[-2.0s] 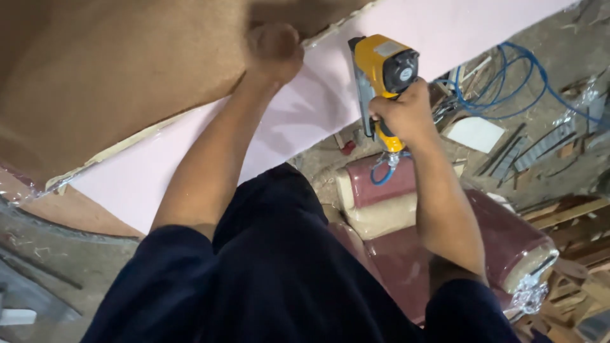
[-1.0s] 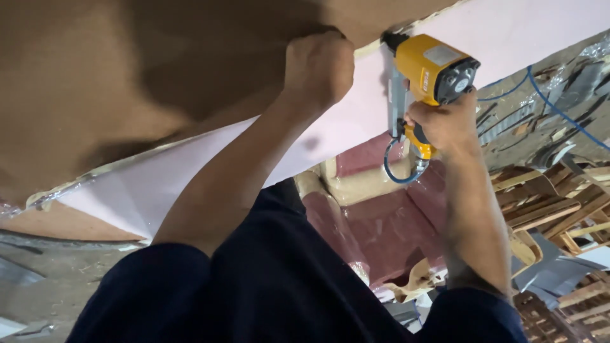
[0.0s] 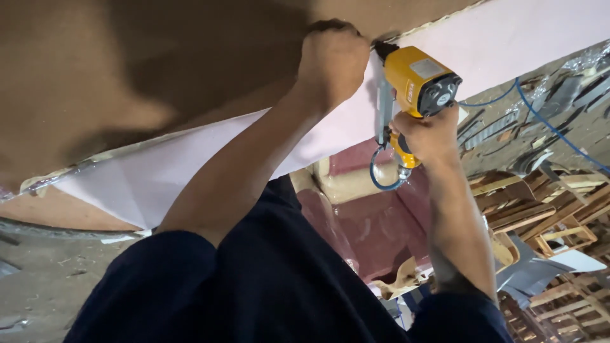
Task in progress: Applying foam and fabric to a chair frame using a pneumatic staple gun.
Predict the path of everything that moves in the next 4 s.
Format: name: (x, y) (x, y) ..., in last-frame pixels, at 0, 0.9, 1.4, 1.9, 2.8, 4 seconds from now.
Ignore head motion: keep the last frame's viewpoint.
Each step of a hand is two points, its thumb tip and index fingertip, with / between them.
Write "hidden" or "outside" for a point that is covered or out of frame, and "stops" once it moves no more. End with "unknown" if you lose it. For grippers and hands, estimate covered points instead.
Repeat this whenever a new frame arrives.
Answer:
yellow pneumatic staple gun: (415, 91) (370, 106) (419, 82) (412, 98) (412, 98) hidden
beige upholstery fabric with brown backing: (162, 67) (156, 78) (169, 62) (150, 52) (151, 11) (177, 65)
left hand: (349, 59)/(351, 58) (318, 69)/(321, 62) (223, 46)/(210, 5) (33, 5)/outside outside (246, 65)/(267, 3)
right hand: (400, 118)/(398, 94) (363, 136)/(361, 117) (402, 113)/(423, 92) (340, 124)/(370, 102) (254, 173)/(264, 160) (240, 84)/(232, 89)

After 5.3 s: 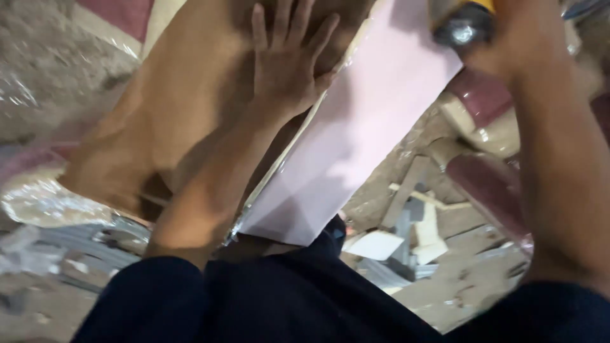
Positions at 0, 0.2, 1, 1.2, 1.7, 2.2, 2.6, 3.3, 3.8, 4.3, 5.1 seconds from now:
yellow pneumatic staple gun: hidden (433, 62) (413, 45) (412, 49) (389, 73) (364, 102) (349, 115) (344, 125) (339, 126) (336, 136) (322, 157)
beige upholstery fabric with brown backing: (200, 110) (192, 108) (188, 118) (188, 122) (187, 121) (191, 127) (189, 127) (191, 140) (191, 146) (198, 147) (201, 148)
left hand: (337, 74)/(336, 11) (337, 72)/(334, 13) (335, 72)/(328, 9) (334, 71)/(327, 13) (332, 71)/(327, 11) (323, 92)/(327, 22) (309, 100)/(317, 29) (300, 133)/(278, 86) (300, 134)/(277, 89) (302, 132)/(277, 88) (286, 150)/(270, 106)

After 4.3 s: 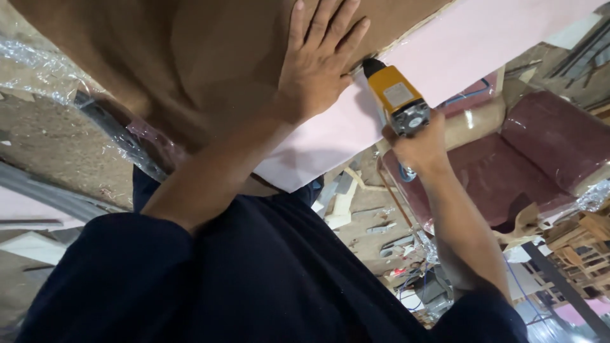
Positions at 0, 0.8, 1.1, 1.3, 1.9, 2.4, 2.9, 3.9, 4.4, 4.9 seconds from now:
yellow pneumatic staple gun: (396, 99) (372, 115) (360, 120) (350, 127) (338, 137) (325, 144) (307, 159) (271, 169) (344, 235) (420, 203)
beige upholstery fabric with brown backing: (229, 52) (230, 55) (230, 59) (231, 51) (247, 58) (246, 60) (252, 58) (244, 66) (239, 36) (382, 100)
left hand: (353, 82)/(361, 24) (328, 95)/(343, 40) (323, 91)/(343, 36) (316, 87)/(337, 38) (288, 127)/(289, 78) (289, 124)/(288, 72) (263, 145)/(258, 94) (251, 133)/(250, 93) outside (328, 184)/(327, 173)
right hand: (386, 132)/(392, 117) (366, 147)/(370, 135) (355, 152)/(360, 139) (348, 154)/(353, 141) (336, 163)/(341, 146) (324, 167)/(327, 152) (311, 177)/(311, 161) (284, 183)/(286, 158) (334, 233)/(352, 217) (400, 205)/(404, 199)

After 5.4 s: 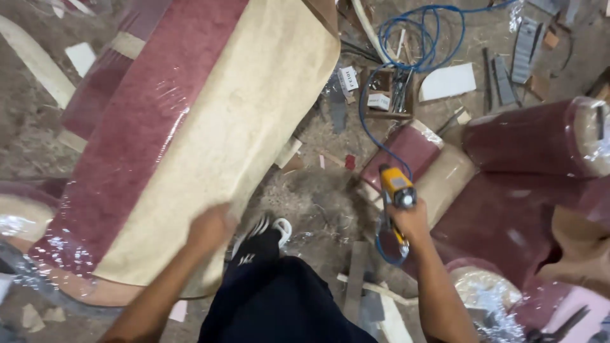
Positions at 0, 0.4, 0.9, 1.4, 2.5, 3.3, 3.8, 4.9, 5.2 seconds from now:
yellow pneumatic staple gun: (396, 189) (423, 6) outside outside outside outside hidden (376, 0) (374, 0)
beige upholstery fabric with brown backing: (229, 143) (272, 61) (284, 2) outside outside outside outside outside outside
left hand: (235, 220)/(232, 209) (272, 69)/(249, 42) outside (352, 8)/outside outside outside outside outside outside
right hand: (389, 206)/(393, 200) (415, 34)/(426, 17) outside outside (376, 1)/outside outside unknown

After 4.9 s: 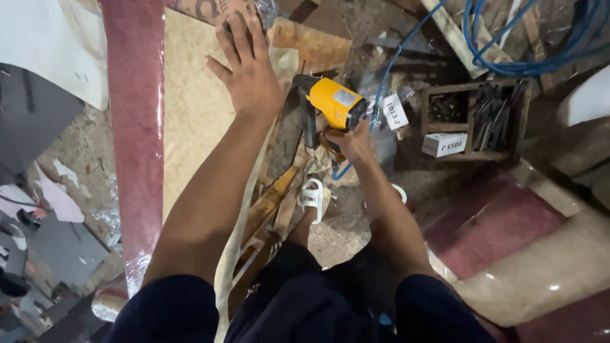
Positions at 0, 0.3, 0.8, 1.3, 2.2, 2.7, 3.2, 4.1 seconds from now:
yellow pneumatic staple gun: (331, 107) (328, 108) (344, 117) (364, 320) outside outside outside outside
beige upholstery fabric with brown backing: (200, 133) (202, 140) (210, 131) (224, 164) (186, 224) (167, 301) (199, 278) (215, 241)
left hand: (285, 81)/(249, 20) (280, 84)/(249, 23) (290, 77)/(255, 15) (292, 127)/(281, 108) (281, 231)/(276, 196) (277, 207)/(237, 159) unknown
right hand: (327, 133)/(329, 115) (325, 136)/(327, 117) (337, 145)/(337, 130) (359, 313)/(367, 282) (347, 338)/(348, 318) (357, 342)/(351, 324) outside/(374, 332) (382, 329)/(379, 317)

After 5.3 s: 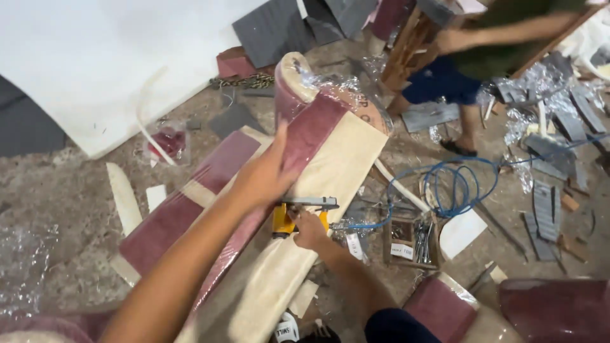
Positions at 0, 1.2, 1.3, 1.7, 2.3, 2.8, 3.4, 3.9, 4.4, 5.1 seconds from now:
yellow pneumatic staple gun: (300, 217) (267, 248) stops
beige upholstery fabric with brown backing: (300, 229) (277, 268) (271, 276) (260, 290) (276, 272) (253, 311) outside outside (251, 298) (228, 294)
left hand: (290, 167)/(277, 123) outside outside outside outside outside outside outside outside outside
right hand: (297, 235)/(289, 209) outside/(279, 342) outside outside outside outside outside outside outside outside

